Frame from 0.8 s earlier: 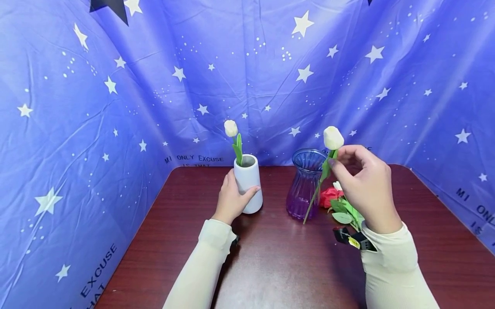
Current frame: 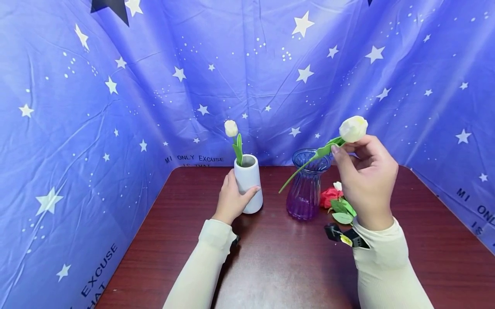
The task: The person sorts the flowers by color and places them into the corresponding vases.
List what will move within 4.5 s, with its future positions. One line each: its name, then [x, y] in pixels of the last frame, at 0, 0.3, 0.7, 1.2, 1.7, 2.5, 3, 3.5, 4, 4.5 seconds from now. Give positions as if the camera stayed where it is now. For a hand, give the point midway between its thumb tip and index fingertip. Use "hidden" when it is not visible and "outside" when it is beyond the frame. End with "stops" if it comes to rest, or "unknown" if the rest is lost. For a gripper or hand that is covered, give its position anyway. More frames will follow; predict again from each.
white tulip: [322, 153] [316, 145] [310, 142] [303, 142] [300, 140] [291, 137] [277, 138] [269, 139] [262, 144] [259, 146]
right hand: [345, 145] [342, 137] [335, 134] [327, 135] [324, 133] [315, 131] [298, 129] [286, 130] [276, 138] [270, 140]

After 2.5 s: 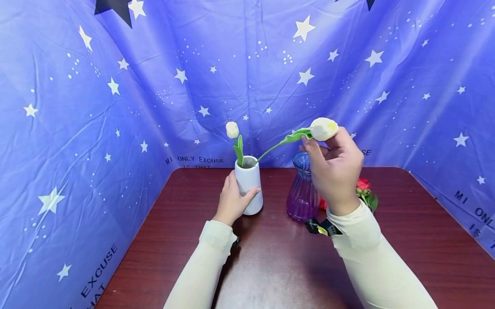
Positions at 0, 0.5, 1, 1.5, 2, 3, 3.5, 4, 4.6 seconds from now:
white tulip: [292, 138] [279, 139] [270, 141] [263, 145] [260, 148] [253, 157] stops
right hand: [316, 133] [300, 130] [287, 131] [277, 139] [271, 141] [261, 151] [257, 154] stops

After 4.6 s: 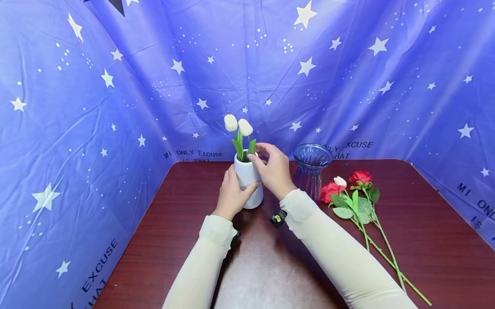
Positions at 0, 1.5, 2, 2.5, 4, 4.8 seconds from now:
right hand: [258, 150] [313, 172] [326, 172] [336, 173] [351, 189] [354, 197]

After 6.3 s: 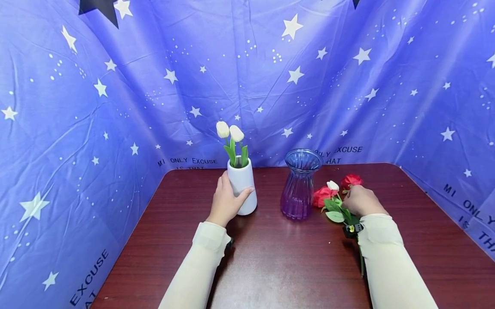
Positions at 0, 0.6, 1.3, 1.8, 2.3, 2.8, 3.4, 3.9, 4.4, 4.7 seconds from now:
white tulip: [343, 206] [343, 206] [343, 205] [343, 205] [343, 204] [348, 203] [348, 192] [347, 185] [346, 181] [346, 178]
right hand: [356, 207] [359, 208] [361, 207] [361, 207] [354, 209] [359, 207] [363, 199] [360, 196] [355, 187] [353, 183]

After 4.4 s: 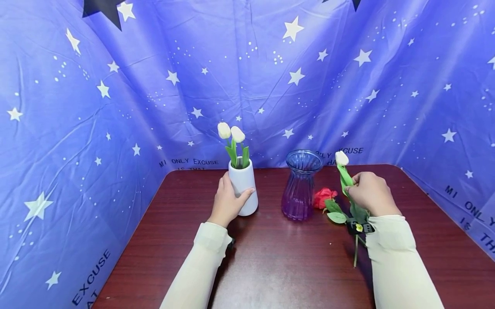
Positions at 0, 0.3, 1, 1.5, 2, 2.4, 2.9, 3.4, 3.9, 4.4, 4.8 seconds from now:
white tulip: [346, 182] [347, 179] [346, 175] [345, 173] [338, 168] [330, 162] [321, 154] [316, 149] [310, 140] [304, 133] [302, 129]
right hand: [356, 188] [354, 184] [353, 178] [352, 175] [346, 170] [338, 162] [328, 153] [321, 148] [316, 139] [310, 131] [308, 127]

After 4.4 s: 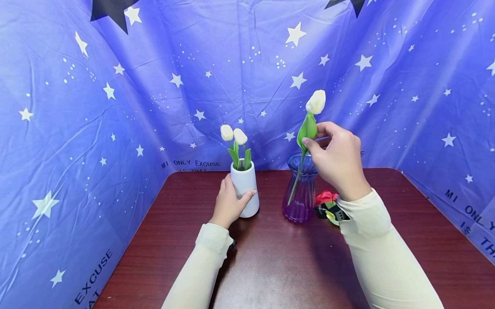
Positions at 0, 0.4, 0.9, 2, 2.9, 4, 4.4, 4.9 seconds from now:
white tulip: [306, 136] [304, 131] [298, 127] [282, 122] [277, 117] [262, 131] [257, 136] [254, 142]
right hand: [312, 134] [310, 130] [305, 127] [289, 124] [285, 118] [269, 133] [264, 137] [260, 145]

